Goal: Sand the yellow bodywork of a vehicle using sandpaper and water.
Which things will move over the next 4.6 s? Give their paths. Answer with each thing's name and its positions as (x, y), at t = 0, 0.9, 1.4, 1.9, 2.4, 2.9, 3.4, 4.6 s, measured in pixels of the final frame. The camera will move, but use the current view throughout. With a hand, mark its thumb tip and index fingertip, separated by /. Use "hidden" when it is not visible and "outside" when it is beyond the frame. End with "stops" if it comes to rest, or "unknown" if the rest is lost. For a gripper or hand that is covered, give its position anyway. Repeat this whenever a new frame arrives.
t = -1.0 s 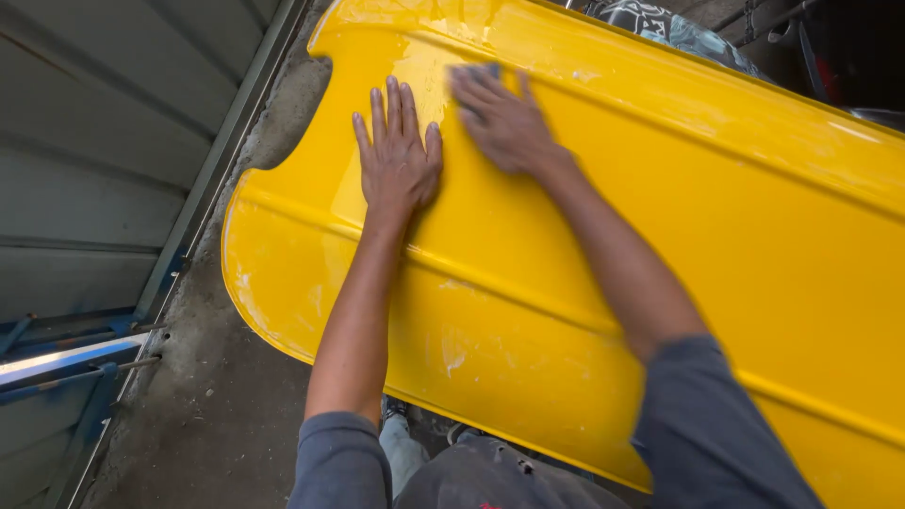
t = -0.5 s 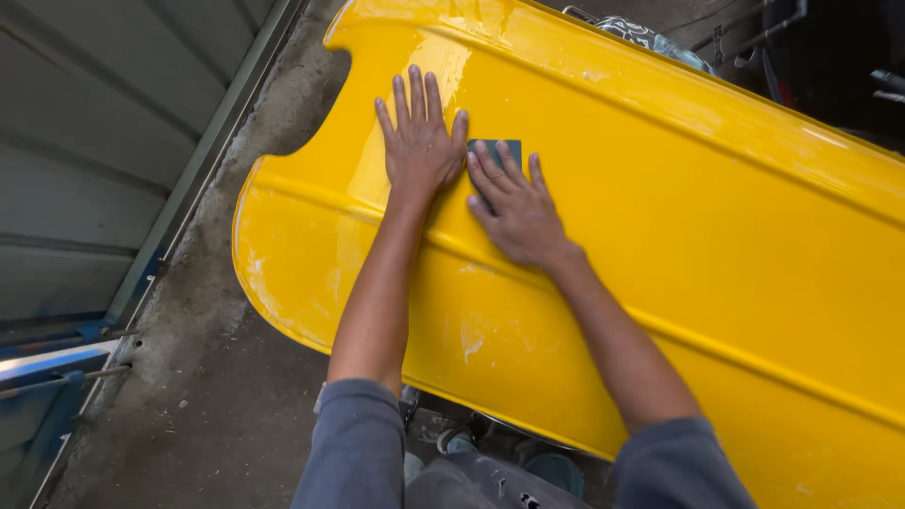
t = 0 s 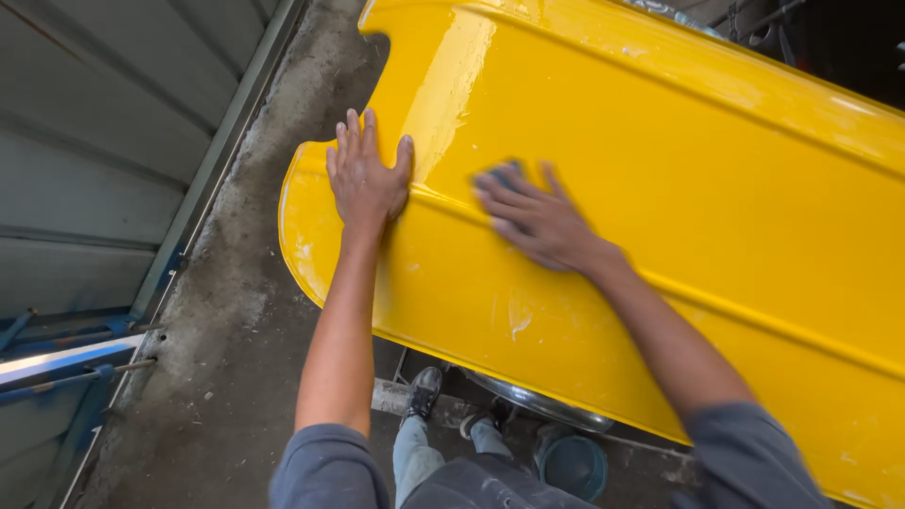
dark grey sandpaper sheet: (505, 182) (700, 219) (757, 249) (770, 302) (658, 245) (647, 194) (663, 132) outside
left hand: (403, 141)/(363, 112) (399, 127)/(364, 102) (622, 173)/(597, 115) (651, 178)/(622, 119) (622, 159)/(604, 110) (622, 166)/(599, 115) (628, 171)/(597, 121) (605, 152)/(562, 104)
right hand: (503, 226)/(487, 192) (666, 245)/(685, 206) (727, 269)/(746, 242) (763, 336)/(757, 311) (674, 303)/(658, 274) (653, 239)/(647, 205) (659, 180)/(667, 150) outside

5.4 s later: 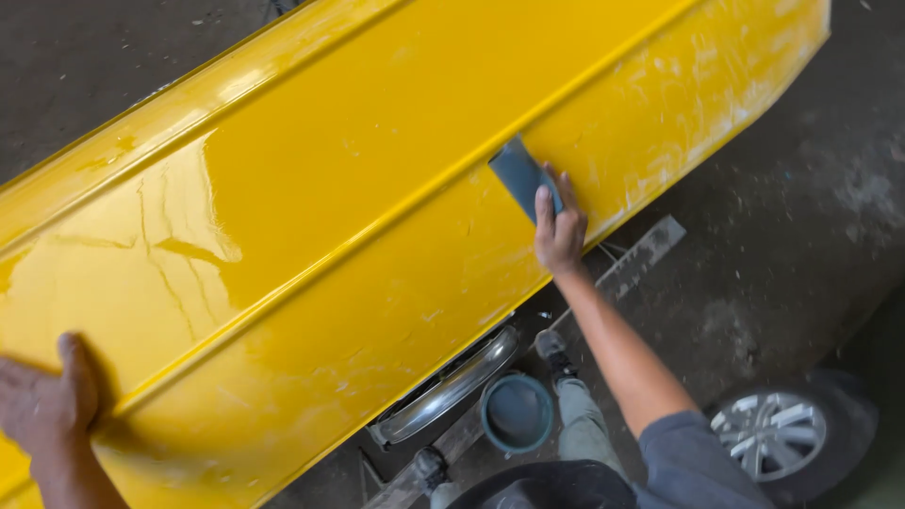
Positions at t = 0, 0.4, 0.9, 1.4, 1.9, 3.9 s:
dark grey sandpaper sheet: (525, 180) (640, 96) outside outside (367, 210) outside
right hand: (543, 190)/(541, 169) (664, 98)/(654, 98) outside outside (420, 207)/(392, 206) outside

